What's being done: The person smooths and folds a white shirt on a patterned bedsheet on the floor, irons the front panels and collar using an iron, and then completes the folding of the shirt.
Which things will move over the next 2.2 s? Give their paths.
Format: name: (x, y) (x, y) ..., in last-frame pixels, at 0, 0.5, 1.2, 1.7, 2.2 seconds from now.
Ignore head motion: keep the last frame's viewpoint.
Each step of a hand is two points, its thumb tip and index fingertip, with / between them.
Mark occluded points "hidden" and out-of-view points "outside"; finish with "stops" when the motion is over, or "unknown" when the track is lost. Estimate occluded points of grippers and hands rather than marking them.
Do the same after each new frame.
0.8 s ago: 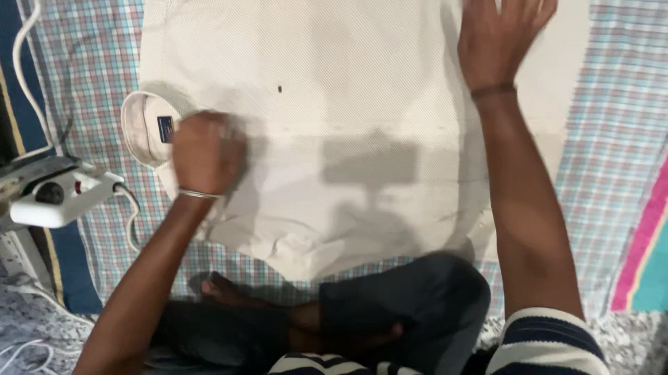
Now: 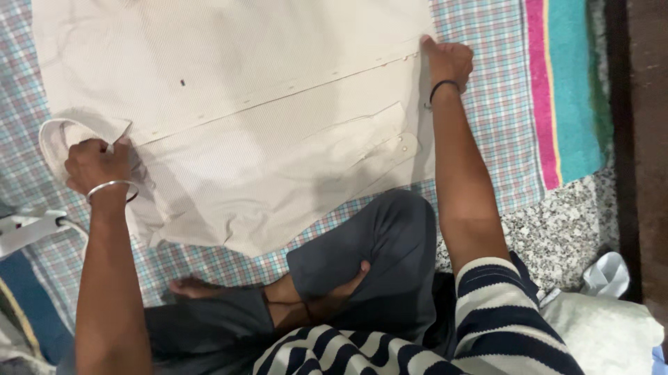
left hand: (125, 148)/(111, 155) (124, 149)/(112, 165) (122, 148)/(111, 163) (124, 150)/(108, 157) (205, 107)/(169, 68)
right hand: (426, 40)/(434, 52) (426, 39)/(433, 50) (438, 33)/(460, 30) (429, 46)/(438, 45) (326, 45)/(325, 33)

